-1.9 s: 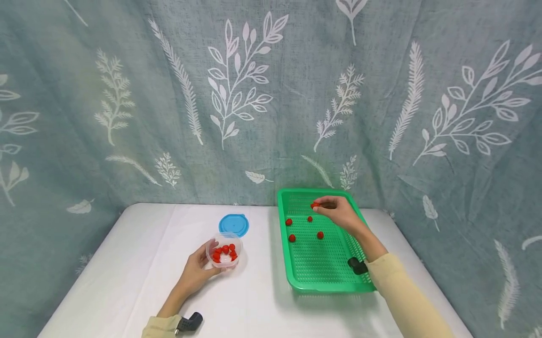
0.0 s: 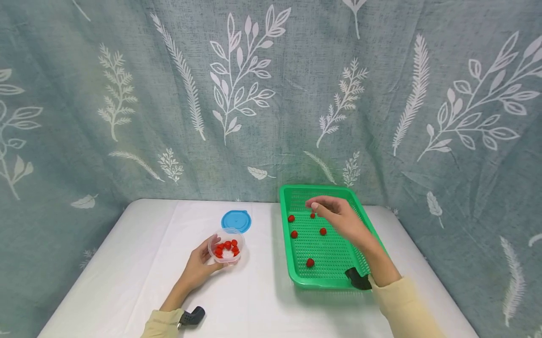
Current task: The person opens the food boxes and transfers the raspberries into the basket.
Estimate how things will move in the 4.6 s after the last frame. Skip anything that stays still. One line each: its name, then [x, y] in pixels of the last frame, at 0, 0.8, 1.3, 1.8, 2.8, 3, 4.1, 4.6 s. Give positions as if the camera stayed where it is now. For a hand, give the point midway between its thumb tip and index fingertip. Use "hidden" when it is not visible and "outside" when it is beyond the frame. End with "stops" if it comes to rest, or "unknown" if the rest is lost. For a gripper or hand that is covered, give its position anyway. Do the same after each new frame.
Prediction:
right hand: [314, 205] [253, 265] [240, 244] [234, 238] [235, 244] stops

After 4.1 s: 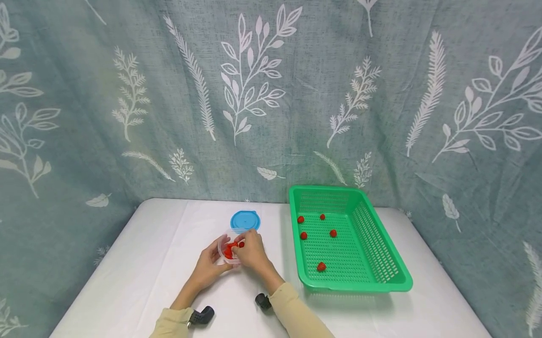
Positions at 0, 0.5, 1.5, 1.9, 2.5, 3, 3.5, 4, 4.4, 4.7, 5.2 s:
red raspberry: [235, 245] [235, 243] [237, 233] [238, 228] [235, 223] [240, 210] [264, 190] [294, 181] [312, 188] [322, 194] [326, 203]
right hand: [243, 243] [241, 242] [244, 231] [245, 226] [243, 223] [247, 209] [270, 192] [298, 183] [316, 188] [325, 194] [330, 203]

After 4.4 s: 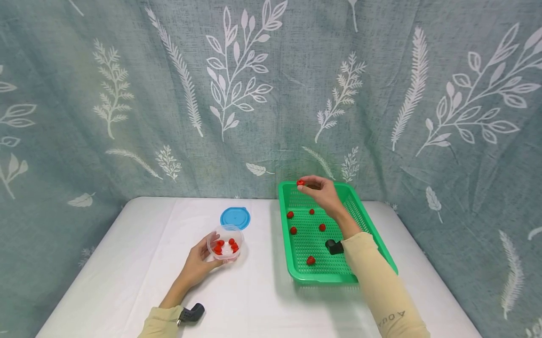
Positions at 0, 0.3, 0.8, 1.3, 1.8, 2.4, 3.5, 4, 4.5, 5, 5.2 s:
red raspberry: [301, 183] [310, 190] [315, 198] [317, 201] [319, 225] stops
right hand: [305, 184] [314, 189] [319, 198] [321, 201] [321, 198] [290, 196] [245, 239] [238, 233] [231, 235] [230, 241] [229, 242]

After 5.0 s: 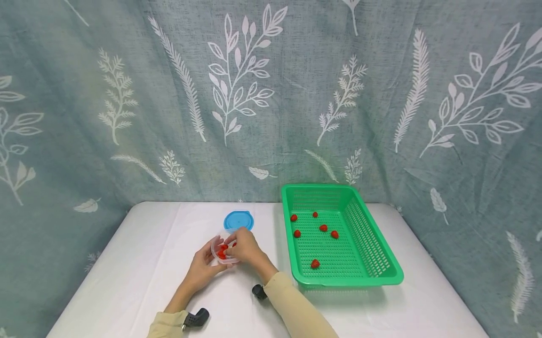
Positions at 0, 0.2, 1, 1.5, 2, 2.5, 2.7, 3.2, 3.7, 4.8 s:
red raspberry: [221, 253] [221, 253] [221, 253] [221, 253] [224, 251] [223, 243] [223, 241] [226, 232] [224, 228] [255, 201]
right hand: [233, 245] [233, 246] [236, 250] [237, 247] [236, 248] [234, 243] [234, 240] [236, 230] [232, 227] [261, 203]

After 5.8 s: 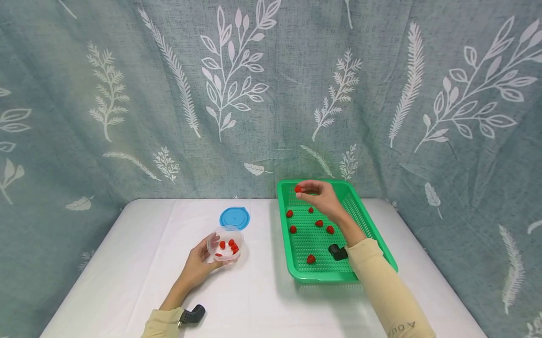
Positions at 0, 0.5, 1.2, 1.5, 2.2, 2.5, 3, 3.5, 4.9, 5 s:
red raspberry: [298, 189] [311, 193] [314, 199] [311, 219] stops
right hand: [302, 191] [314, 193] [319, 198] [320, 197] [279, 209] [250, 242] [243, 248] [235, 237] [229, 243] [229, 243]

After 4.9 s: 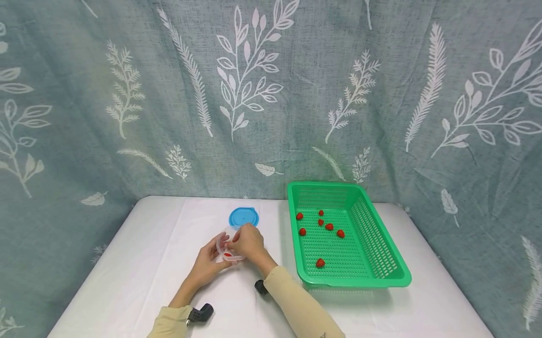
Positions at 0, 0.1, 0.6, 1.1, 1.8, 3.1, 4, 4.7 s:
red raspberry: hidden hidden [229, 245] [229, 237] [232, 228] [254, 199] [306, 184] [317, 193]
right hand: [238, 243] [238, 243] [239, 245] [237, 237] [239, 226] [260, 201] [310, 187] [322, 193]

